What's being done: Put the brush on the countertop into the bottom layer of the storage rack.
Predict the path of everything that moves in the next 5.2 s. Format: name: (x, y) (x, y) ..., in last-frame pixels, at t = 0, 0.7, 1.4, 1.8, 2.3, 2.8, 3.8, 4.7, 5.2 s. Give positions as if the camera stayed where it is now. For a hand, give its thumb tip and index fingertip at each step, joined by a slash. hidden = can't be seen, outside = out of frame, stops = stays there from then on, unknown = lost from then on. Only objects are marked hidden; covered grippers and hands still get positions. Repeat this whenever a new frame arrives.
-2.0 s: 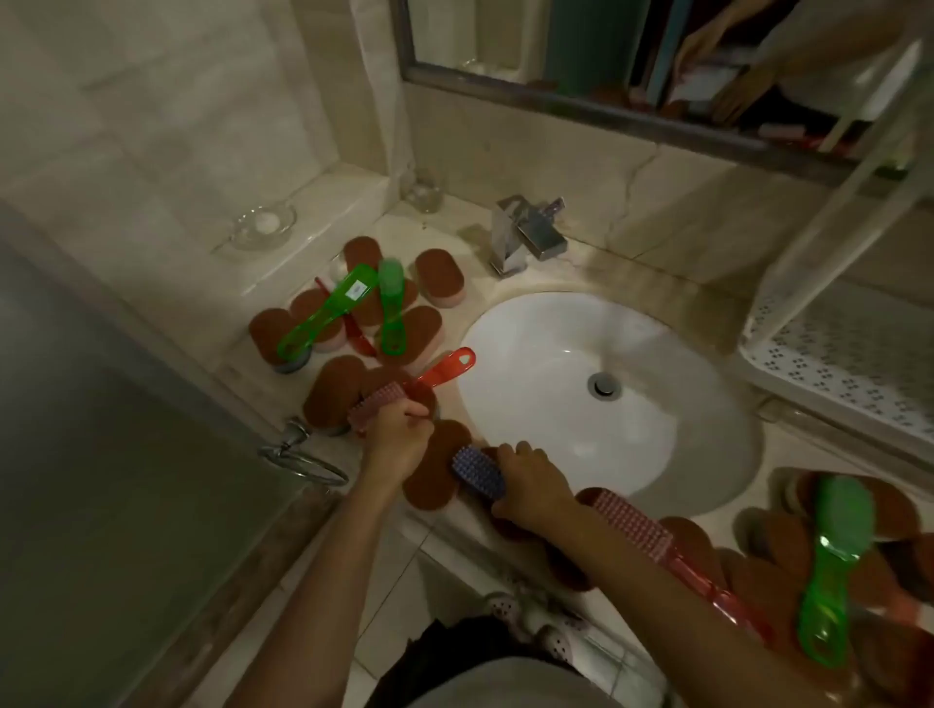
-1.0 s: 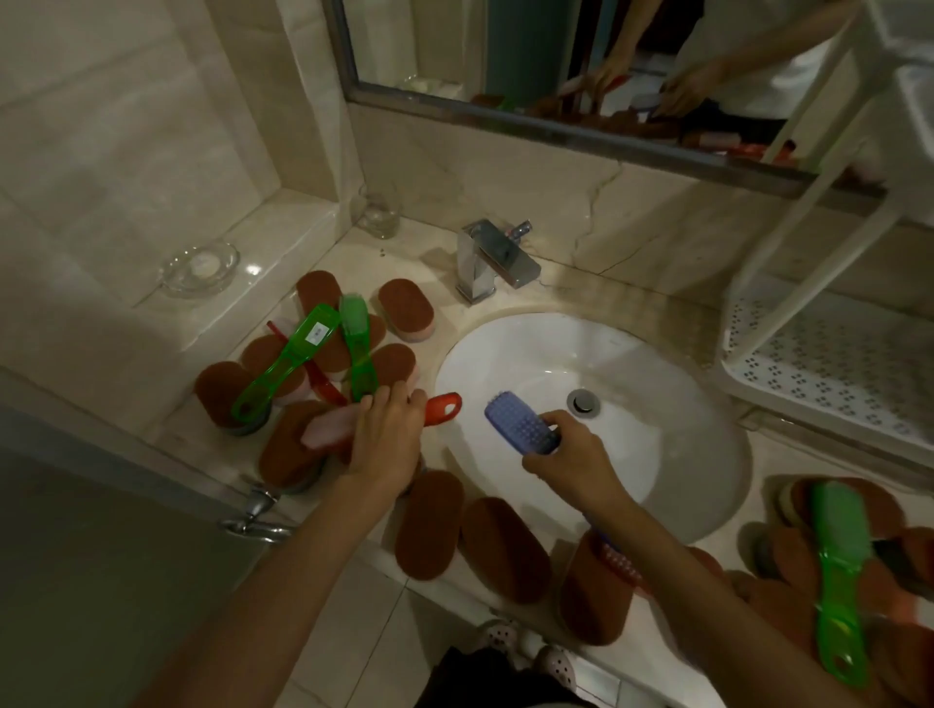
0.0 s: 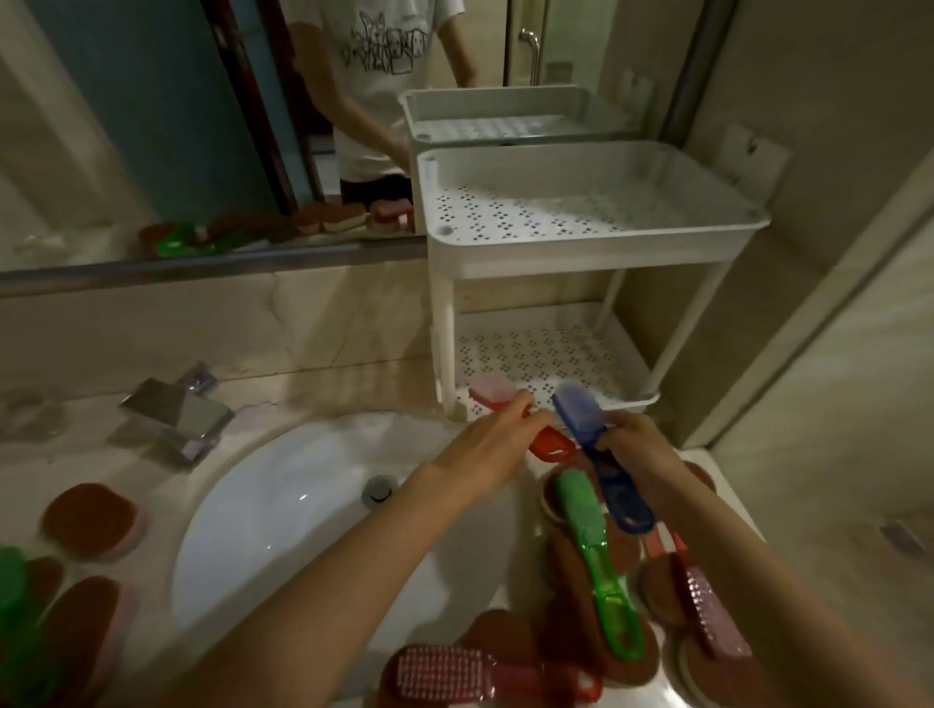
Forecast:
red brush: (518, 418) (477, 369) (462, 370) (457, 364) (465, 364) (461, 371) stops
blue brush: (601, 455) (545, 373) (523, 371) (490, 372) stops
red brush: (496, 679) (496, 679) (496, 679) (496, 679) (496, 679) (496, 679) (503, 620) (548, 391) (533, 378)
green brush: (597, 559) (597, 559) (597, 559) (597, 559) (597, 559) (597, 559) (583, 529) (587, 381) (571, 369)
left hand: (509, 444)/(549, 419) (499, 387)/(500, 392) (476, 387)/(468, 376) (472, 376)/(471, 386) (483, 370)/(490, 384) (507, 488)/(522, 497) (471, 598)/(499, 565) (533, 373)/(558, 364) (525, 362)/(527, 355)
right hand: (604, 449)/(585, 436) (553, 369)/(549, 338) (532, 372)/(529, 351) (502, 379)/(498, 372) (516, 373)/(522, 353) (589, 532)/(618, 497) (597, 536)/(586, 520) (598, 371)/(590, 373) (580, 355)/(572, 360)

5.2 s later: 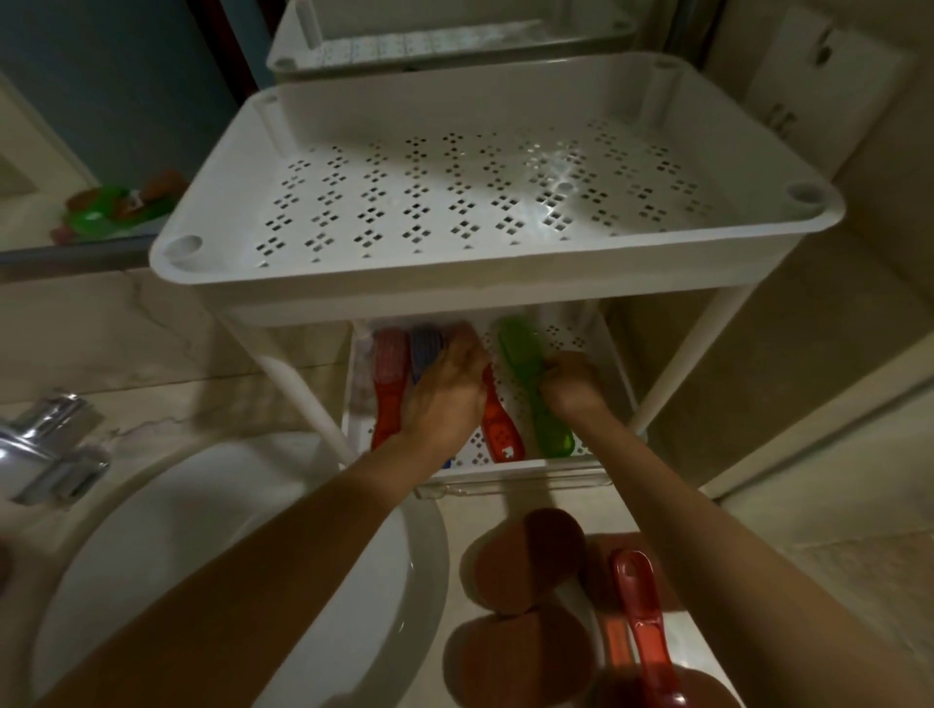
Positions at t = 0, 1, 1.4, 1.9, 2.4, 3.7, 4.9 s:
red brush: (487, 397) (465, 385) (453, 413) stops
green brush: (536, 387) (503, 388) stops
red brush: (651, 642) (651, 642) (651, 642) (658, 662) (395, 611) outside (513, 552)
green brush: outside outside outside outside outside outside (353, 586)
left hand: (467, 384)/(477, 368) (476, 412)/(480, 402) (497, 451)/(502, 428) (519, 589)/(530, 549) (314, 572)/(325, 576) outside (373, 549)/(377, 591)
right hand: (546, 372)/(538, 375) (519, 397)/(516, 394) (577, 540)/(578, 495) (664, 639)/(676, 640) (370, 655)/(378, 596) outside (508, 568)/(488, 579)

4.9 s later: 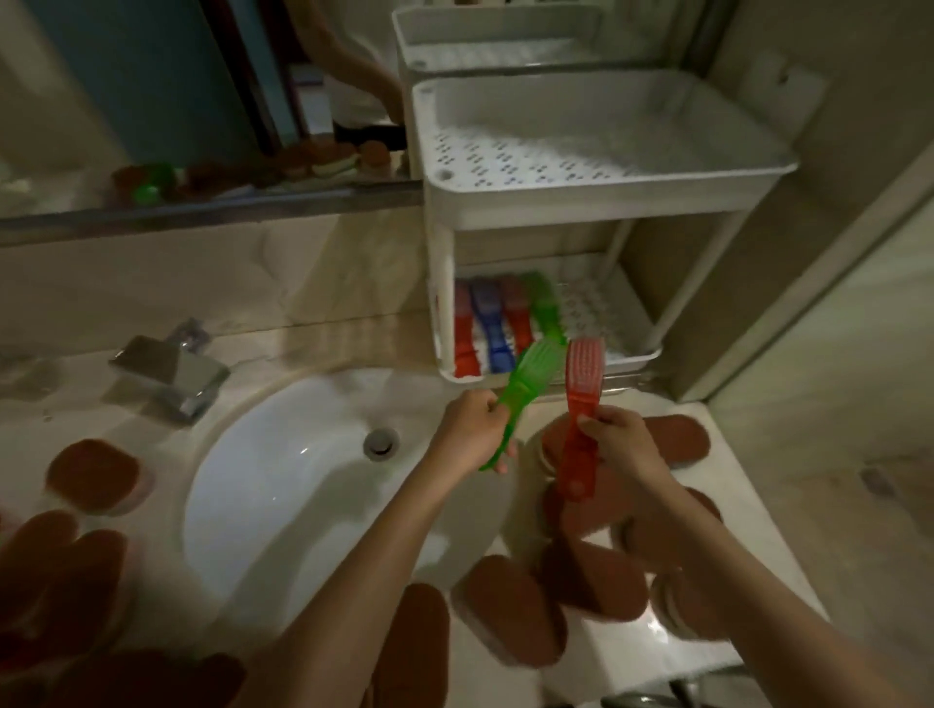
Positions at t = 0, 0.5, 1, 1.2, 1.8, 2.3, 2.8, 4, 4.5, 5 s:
red brush: (581, 418) (588, 321) (575, 321) (576, 319) (583, 300) stops
green brush: (518, 397) (537, 298) (537, 301) (542, 300) (614, 300) (606, 300) (604, 288) hidden hidden hidden
left hand: (498, 404)/(511, 423) (514, 318)/(528, 336) (515, 319)/(527, 333) (524, 312)/(530, 323) (563, 328)/(554, 322) (549, 344)/(549, 334) (530, 329)/(538, 318) outside outside outside
right hand: (581, 424)/(569, 430) (593, 315)/(589, 331) (580, 314)/(582, 307) (587, 306)/(585, 315) (619, 291)/(615, 296) (599, 299)/(596, 312) (603, 308)/(604, 302) outside outside outside

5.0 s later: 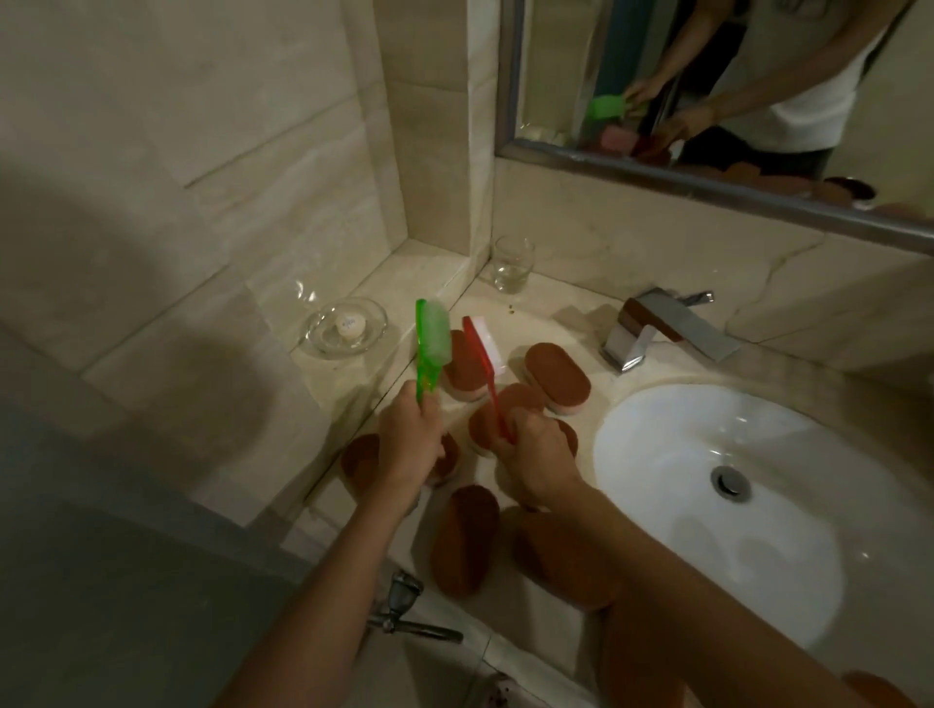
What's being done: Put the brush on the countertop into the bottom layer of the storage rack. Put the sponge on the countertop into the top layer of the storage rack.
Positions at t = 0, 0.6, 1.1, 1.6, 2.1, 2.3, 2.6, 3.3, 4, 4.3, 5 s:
green brush with white label: (428, 372) (912, 482) outside outside outside outside outside outside stops
red brush: (492, 387) outside outside outside outside outside outside outside outside outside outside
left hand: (423, 387)/(437, 401) (892, 479)/(890, 513) outside outside outside outside outside outside outside outside outside
right hand: (496, 435)/(493, 438) outside outside outside outside outside outside outside outside outside outside

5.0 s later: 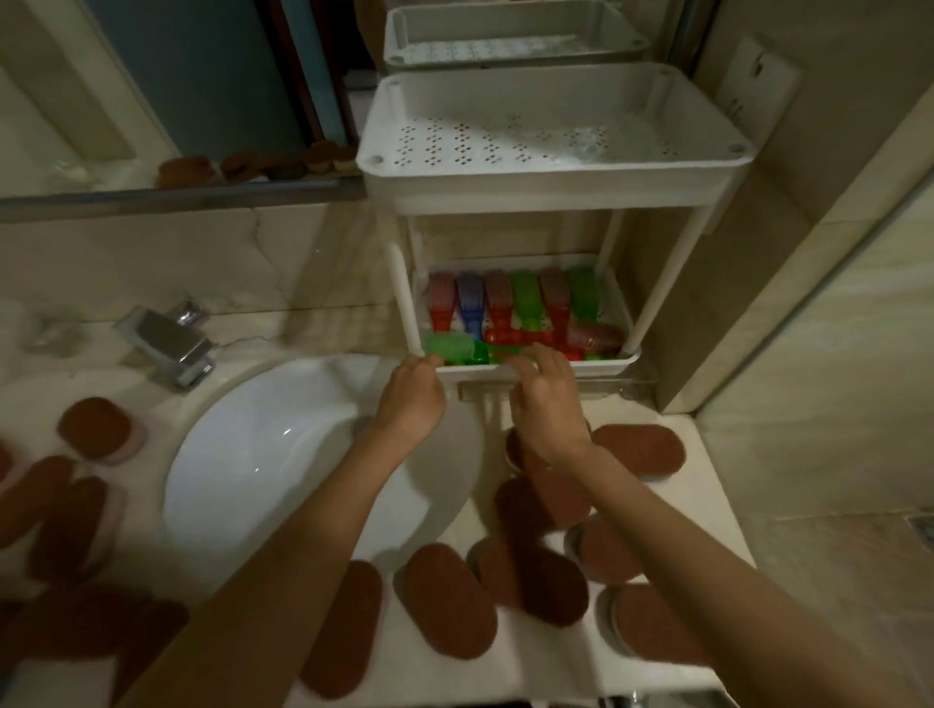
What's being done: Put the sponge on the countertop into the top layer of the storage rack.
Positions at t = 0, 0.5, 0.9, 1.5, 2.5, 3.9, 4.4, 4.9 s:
brown and pink oval sponge: (344, 628) (315, 668) (307, 699) (327, 468) (434, 115) (436, 99) (435, 116) (435, 116)
brown and blue oval sponge: (447, 600) (445, 580) (433, 613) (478, 446) (534, 133) (499, 104) stops
brown oval sponge: (149, 642) (149, 642) (149, 642) (149, 642) hidden hidden hidden (167, 652)
left hand: (424, 372)/(438, 356) (359, 613)/(331, 561) (354, 642)/(315, 584) (372, 410)/(328, 378) (416, 95)/(415, 67) (437, 93)/(437, 62) (236, 313)/(261, 287) (135, 678)/(136, 651)
right hand: (526, 402)/(513, 377) (434, 600)/(456, 555) (429, 627)/(456, 579) (482, 423)/(525, 418) (556, 81)/(567, 84) (490, 70)/(508, 78) (344, 317)/(338, 294) (234, 665)/(250, 608)

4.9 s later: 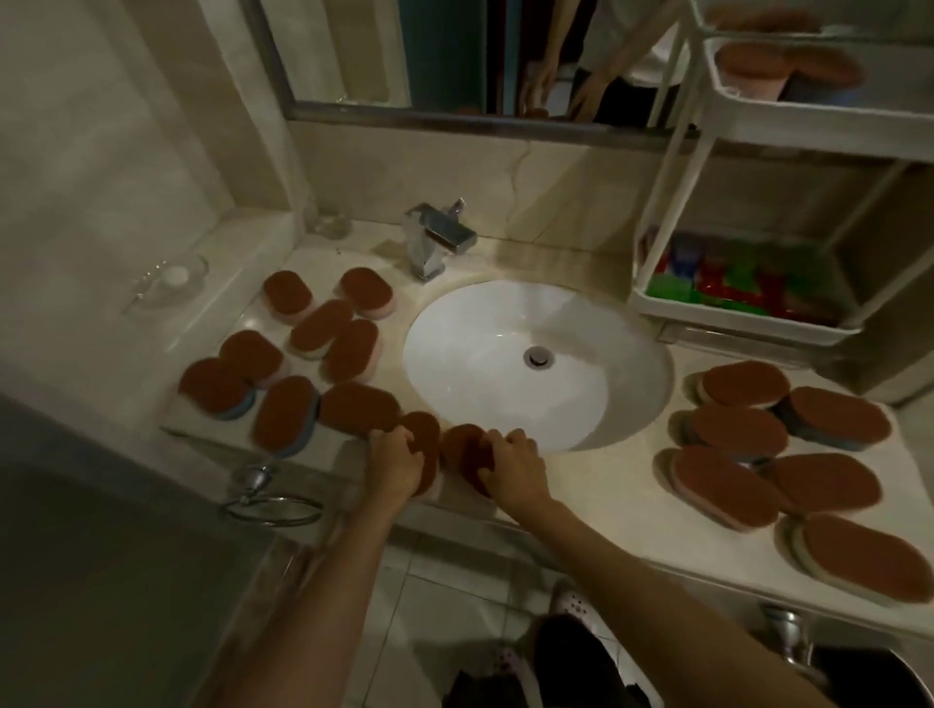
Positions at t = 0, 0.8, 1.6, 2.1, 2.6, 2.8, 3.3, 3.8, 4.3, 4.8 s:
brown oval sponge: (419, 450) (478, 417) outside outside outside outside outside outside outside outside
brown and yellow oval sponge: (471, 457) (549, 438) outside outside (902, 69) (933, 52) stops
left hand: (416, 449)/(409, 437) (483, 431)/(449, 400) (871, 4)/outside outside outside outside outside outside (925, 70)/(899, 56) (919, 74)/(888, 60)
right hand: (482, 465)/(488, 435) (553, 436)/(577, 428) outside outside (924, 54)/(919, 65) outside outside outside outside outside

